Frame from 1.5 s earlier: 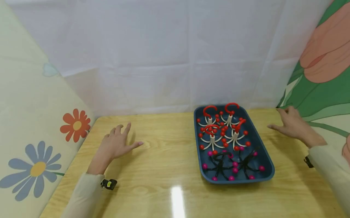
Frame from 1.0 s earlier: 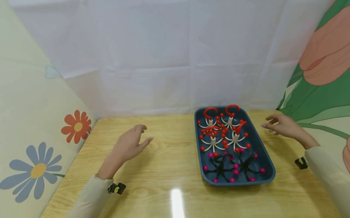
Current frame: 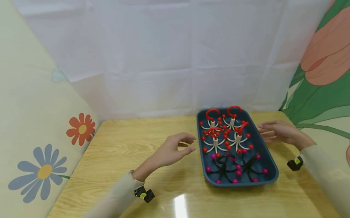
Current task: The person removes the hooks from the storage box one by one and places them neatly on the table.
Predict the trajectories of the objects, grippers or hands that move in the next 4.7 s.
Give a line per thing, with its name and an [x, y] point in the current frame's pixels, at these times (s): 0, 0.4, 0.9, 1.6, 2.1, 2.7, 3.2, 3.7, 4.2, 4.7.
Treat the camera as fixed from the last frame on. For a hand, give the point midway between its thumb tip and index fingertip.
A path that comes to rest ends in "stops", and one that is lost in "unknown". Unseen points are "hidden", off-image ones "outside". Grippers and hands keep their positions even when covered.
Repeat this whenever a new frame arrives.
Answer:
black hook with pink ball tips: [223, 170] [223, 170] [223, 170] [223, 170] [224, 169] [224, 169] [224, 168] [224, 165] [218, 157] [204, 147]
left hand: [184, 143] [199, 150] [209, 153] [214, 155] [214, 157] [214, 157] [214, 156] [212, 151] [206, 142] [191, 132]

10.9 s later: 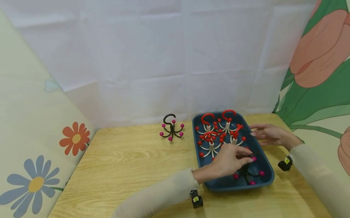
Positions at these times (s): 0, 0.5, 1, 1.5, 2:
black hook with pink ball tips: [245, 170] [246, 168] [245, 161] [236, 152] [220, 139]
left hand: [241, 156] [240, 153] [233, 141] [221, 130] [202, 118]

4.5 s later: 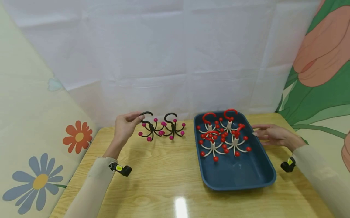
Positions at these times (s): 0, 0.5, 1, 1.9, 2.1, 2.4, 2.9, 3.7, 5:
left hand: [133, 114] [135, 116] [136, 118] [136, 117] [137, 117] [146, 117] [167, 125] [193, 131] [200, 132]

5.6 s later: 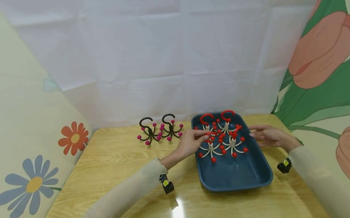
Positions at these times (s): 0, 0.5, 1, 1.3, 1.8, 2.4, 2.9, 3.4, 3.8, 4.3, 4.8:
white and red hook: [211, 146] [211, 146] [211, 144] [210, 141] [201, 133] [184, 134] [177, 139] [174, 141] [173, 143] stops
left hand: [198, 133] [199, 134] [198, 131] [195, 126] [184, 117] [168, 117] [159, 123] [157, 127] [156, 129] [158, 129] [159, 131]

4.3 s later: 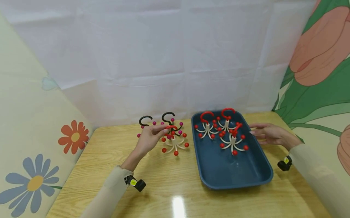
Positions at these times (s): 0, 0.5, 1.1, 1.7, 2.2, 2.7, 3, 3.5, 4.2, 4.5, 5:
left hand: [158, 128] [159, 129] [159, 130] [162, 125] [179, 125] [204, 128] [213, 127] [223, 125] stops

